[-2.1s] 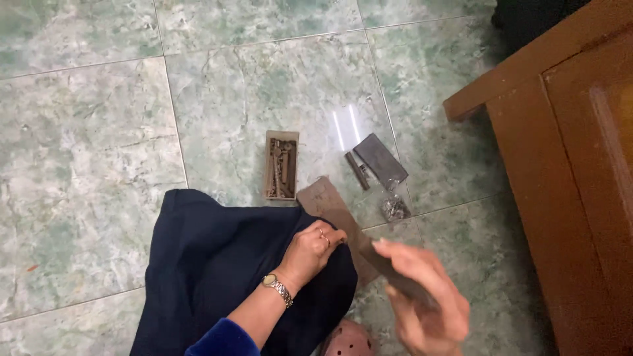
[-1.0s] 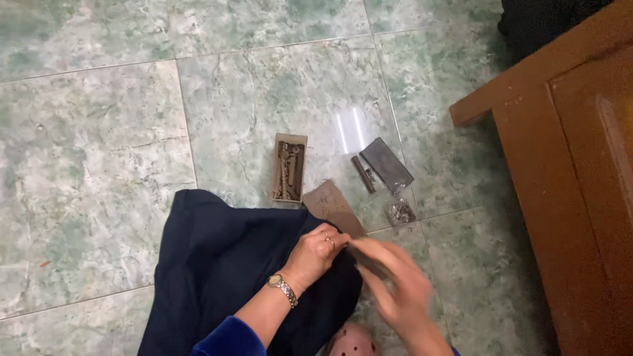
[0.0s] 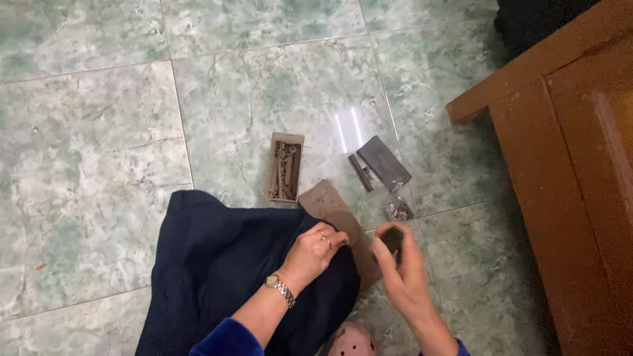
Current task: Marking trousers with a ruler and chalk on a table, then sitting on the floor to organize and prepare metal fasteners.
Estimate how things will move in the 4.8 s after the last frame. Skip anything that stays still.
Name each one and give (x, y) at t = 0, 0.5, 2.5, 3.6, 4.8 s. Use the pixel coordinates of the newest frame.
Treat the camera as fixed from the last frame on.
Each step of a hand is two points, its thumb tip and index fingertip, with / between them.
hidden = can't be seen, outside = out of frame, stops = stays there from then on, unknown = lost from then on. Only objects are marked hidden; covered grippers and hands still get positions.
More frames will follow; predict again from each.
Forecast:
navy trousers: (240, 273) (243, 273) (248, 308) (220, 295) (215, 304)
metal hammer head: (392, 240) (362, 252) (290, 230) (338, 213) (312, 221)
thin metal punch: (344, 241) hidden (329, 188) stops
left hand: (337, 245)/(346, 239) (327, 244)/(333, 218) unknown
right hand: (376, 246)/(377, 234) (345, 253)/(358, 255) (275, 250)/(284, 235) (322, 223)/(325, 223) (287, 227)/(278, 214)

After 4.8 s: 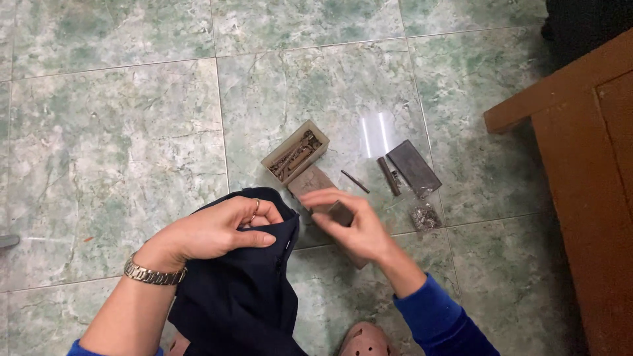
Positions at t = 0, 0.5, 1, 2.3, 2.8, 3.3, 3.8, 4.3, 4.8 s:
navy trousers: (242, 282) (228, 291) (237, 304) (245, 274) (241, 260) (253, 299) (249, 295) (252, 268) (245, 258)
metal hammer head: (339, 214) (312, 236) (311, 224) (305, 194) (340, 183) (321, 238) (306, 298) (379, 229) (378, 178)
left hand: (271, 240)/(277, 239) (273, 248)/(272, 222) (278, 242)/(261, 237) (279, 220)/(271, 232) (270, 271)/(270, 284) (297, 270)/(286, 232) (285, 245)/(290, 237) (329, 215)/(321, 210) (331, 210)/(320, 200)
right hand: (315, 218)/(307, 204) (287, 245)/(287, 222) (295, 239)/(309, 246) (289, 206)/(297, 205) (308, 189)/(311, 190) (303, 253)/(314, 254) (285, 329)/(289, 306) (362, 229)/(362, 229) (374, 184)/(380, 177)

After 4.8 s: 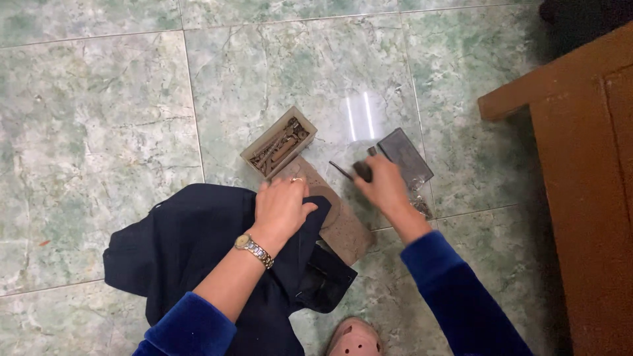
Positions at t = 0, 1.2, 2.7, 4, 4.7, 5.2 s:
navy trousers: (223, 265) (222, 263) (220, 252) (218, 256) stops
metal hammer head: (363, 171) (350, 206) (358, 226) (380, 208) (383, 204) (383, 199)
thin metal punch: (342, 171) (327, 200) (334, 207) (308, 191) stops
left hand: (314, 208)/(303, 198) (325, 204)/(319, 209) (311, 212)/(314, 192) (318, 198)/(319, 194) stops
right hand: (359, 178)/(365, 171) (333, 212)/(333, 202) (344, 226)/(343, 212) (388, 185)/(375, 188) stops

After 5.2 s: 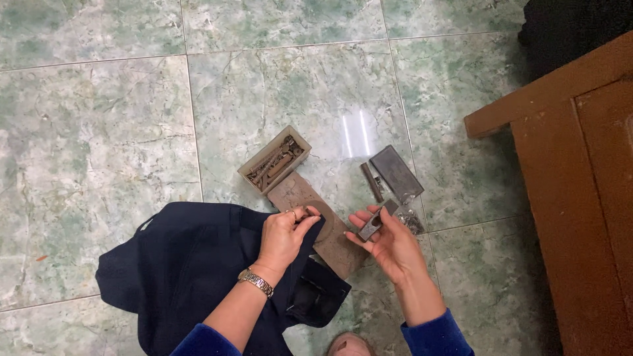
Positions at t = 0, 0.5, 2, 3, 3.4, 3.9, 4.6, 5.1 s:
metal hammer head: (377, 221) (370, 209) (367, 252) (341, 229) (362, 223) (338, 229) (333, 233) (333, 233)
thin metal punch: (306, 214) (317, 221) (323, 223) (321, 222) (320, 222) hidden hidden (316, 226)
right hand: (386, 209)/(372, 207) (371, 204)/(365, 195) (345, 260)/(348, 232) (332, 241)/(330, 215) (349, 236)/(354, 206) (334, 240)/(331, 213) (327, 244)/(321, 220) (322, 237)/(320, 226)

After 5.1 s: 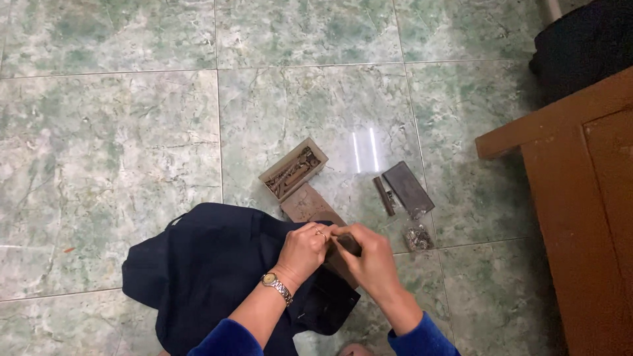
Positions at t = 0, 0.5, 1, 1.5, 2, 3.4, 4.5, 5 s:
navy trousers: (228, 277) (227, 280) (234, 291) (242, 306) (241, 307) (239, 306) (212, 305) (200, 304)
metal hammer head: (348, 243) (376, 233) (399, 245) (352, 271) (348, 271) (343, 293) (295, 181) (268, 180)
thin metal punch: (331, 236) (349, 227) (367, 213) (316, 222) (314, 223) (330, 222) hidden hidden
left hand: (327, 239)/(335, 228) (325, 242)/(321, 223) (319, 237)/(316, 236) (303, 240)/(307, 249) (302, 244)/(310, 251) (314, 244)/(318, 246) (227, 246)/(234, 253) (213, 249)/(220, 257)
right hand: (337, 246)/(336, 236) (361, 228)/(364, 230) (377, 232)/(383, 232) (327, 252)/(323, 248) (327, 252)/(321, 251) (327, 257)/(323, 252) (296, 183)/(301, 171) (324, 167)/(324, 153)

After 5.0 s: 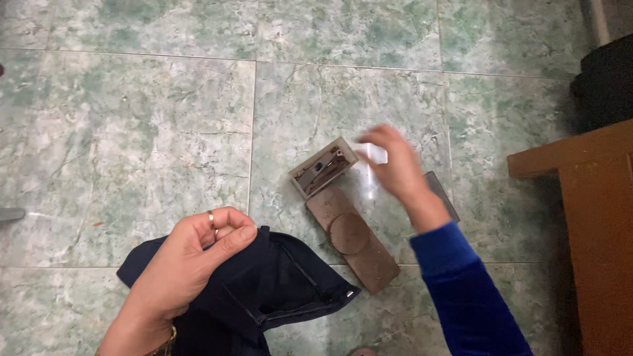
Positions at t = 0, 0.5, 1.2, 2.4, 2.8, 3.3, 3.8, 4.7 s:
dark rectangular lid: (443, 196) (443, 196) (443, 196) (443, 196) (443, 196) (443, 196) (443, 196) (432, 186)
thick metal rod: (406, 198) (398, 195) (322, 170) hidden hidden hidden hidden hidden
clear bag of metal fasteners: hidden hidden hidden (411, 246) (326, 169) (315, 162) (316, 170) (316, 170)
left hand: (250, 235)/(256, 244) (262, 233)/(268, 238) (257, 232)/(264, 237) (270, 232)/(276, 237) (259, 235)/(266, 240) (265, 236)/(271, 242) (269, 235)/(275, 240) (269, 239)/(275, 243)
right hand: (357, 164)/(357, 150) (401, 207)/(408, 203) (389, 176)/(392, 166) (406, 234)/(404, 231) (336, 158)/(331, 156) (303, 192)/(295, 186) (351, 178)/(345, 162) (417, 192)/(442, 180)

